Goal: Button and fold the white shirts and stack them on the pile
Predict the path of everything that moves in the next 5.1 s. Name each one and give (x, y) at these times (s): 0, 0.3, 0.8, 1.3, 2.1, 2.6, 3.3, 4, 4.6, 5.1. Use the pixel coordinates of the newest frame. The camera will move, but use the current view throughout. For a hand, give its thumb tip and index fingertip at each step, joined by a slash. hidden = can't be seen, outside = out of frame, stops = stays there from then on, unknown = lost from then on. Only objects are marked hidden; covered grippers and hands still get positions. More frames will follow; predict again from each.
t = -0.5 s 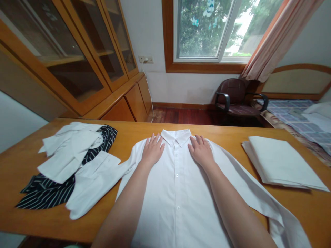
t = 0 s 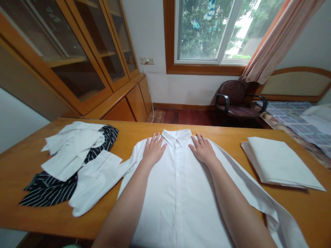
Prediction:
white long-sleeved button-up shirt: (178, 194) (178, 194) (177, 192) (176, 190) (172, 180) (172, 175) stops
left hand: (166, 144)/(163, 137) (165, 142)/(163, 135) (160, 141)/(161, 135) (167, 155)/(165, 144) unknown
right hand: (190, 145)/(193, 137) (190, 144)/(192, 136) (187, 157)/(190, 147) (185, 153)/(188, 143) (198, 139)/(199, 131) (195, 135)/(196, 129) (200, 135)/(200, 127) (198, 167)/(196, 156) (216, 158)/(212, 152) (241, 170)/(243, 166)

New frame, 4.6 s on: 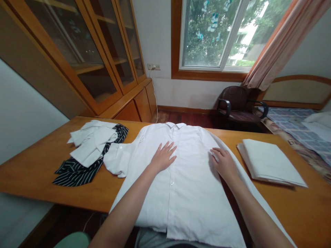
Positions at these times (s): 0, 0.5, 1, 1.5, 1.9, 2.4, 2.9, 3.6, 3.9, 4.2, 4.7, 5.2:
left hand: (175, 156)/(177, 147) (175, 157)/(177, 147) (174, 157)/(177, 148) (171, 154)/(174, 151) (171, 154)/(175, 153) (171, 155)/(175, 153) (172, 159)/(176, 159) (175, 169)/(180, 159) (171, 160)/(172, 153) (163, 164)/(164, 156) (157, 166)/(158, 150) (137, 158)/(138, 145)
right hand: (212, 155)/(209, 151) (235, 167)/(237, 164) (230, 160)/(229, 161) (192, 165)/(189, 159) (208, 177)/(206, 169) (203, 180)/(204, 178) (191, 170)/(181, 174) (211, 158)/(209, 158) (200, 173)/(203, 181) (201, 179)/(192, 176) (198, 172)/(194, 167) (191, 164)/(190, 154)

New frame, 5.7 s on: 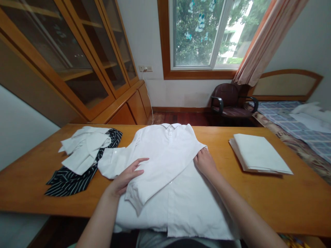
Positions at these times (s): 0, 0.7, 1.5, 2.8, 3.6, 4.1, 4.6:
white long-sleeved button-up shirt: (172, 169) (175, 168) (177, 168) (179, 168) (181, 162) stops
left hand: (144, 171)/(148, 160) (154, 177)/(158, 163) (154, 187)/(162, 173) (155, 165)/(157, 155) (163, 153)/(166, 149) (152, 177)/(157, 178) (154, 190)/(163, 182)
right hand: (195, 154)/(195, 149) (199, 150)/(196, 142) (211, 143)/(209, 142) (198, 153)/(196, 146) (188, 153)/(185, 145) (185, 165)/(182, 157) (190, 160)/(186, 155)

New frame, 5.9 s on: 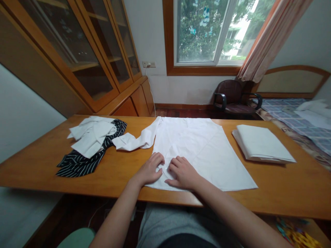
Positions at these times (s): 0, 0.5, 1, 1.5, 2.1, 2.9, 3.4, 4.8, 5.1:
left hand: (159, 169)/(163, 166) (163, 171)/(165, 167) (158, 170)/(165, 166) (162, 164)/(164, 165) (159, 169)/(165, 166) (167, 170)/(166, 167) (164, 172)/(167, 167) (164, 163)/(163, 165) (164, 166)/(165, 168)
right hand: (166, 183)/(170, 172) (172, 174)/(173, 175) (174, 172)/(174, 174) (167, 180)/(172, 174) (172, 172)/(172, 173) (176, 170)/(175, 172) (176, 171)/(176, 171) (173, 175)/(174, 176) (169, 177)/(172, 175)

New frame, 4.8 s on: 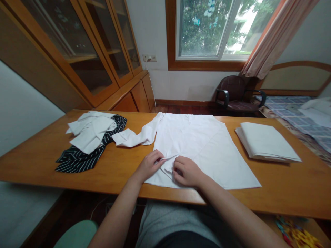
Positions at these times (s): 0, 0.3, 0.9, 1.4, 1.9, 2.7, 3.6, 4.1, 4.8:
left hand: (165, 160)/(164, 162) (166, 164)/(166, 165) (165, 165)/(166, 166) (166, 165)/(168, 166) (166, 165)/(168, 166) (166, 160)/(166, 161) (171, 156)/(169, 157) (173, 156)/(171, 158) (173, 160)/(173, 162)
right hand: (175, 172)/(175, 174) (171, 175)/(174, 172) (172, 176)/(172, 172) (175, 170)/(173, 171) (175, 168)/(174, 169) (172, 165)/(175, 167) (176, 162)/(174, 163) (176, 162)/(174, 163) (176, 161)/(174, 158)

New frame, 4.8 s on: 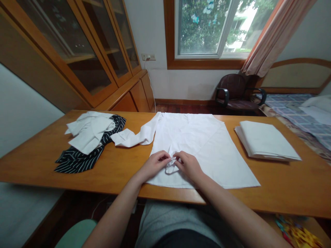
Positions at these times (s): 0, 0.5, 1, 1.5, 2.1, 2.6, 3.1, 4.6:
left hand: (171, 159)/(172, 162) (172, 166)/(172, 169) (170, 164)/(172, 162) (170, 162)/(172, 163) (171, 163)/(171, 161) (171, 162)/(171, 162) (169, 162)/(169, 164) (168, 162)/(167, 165)

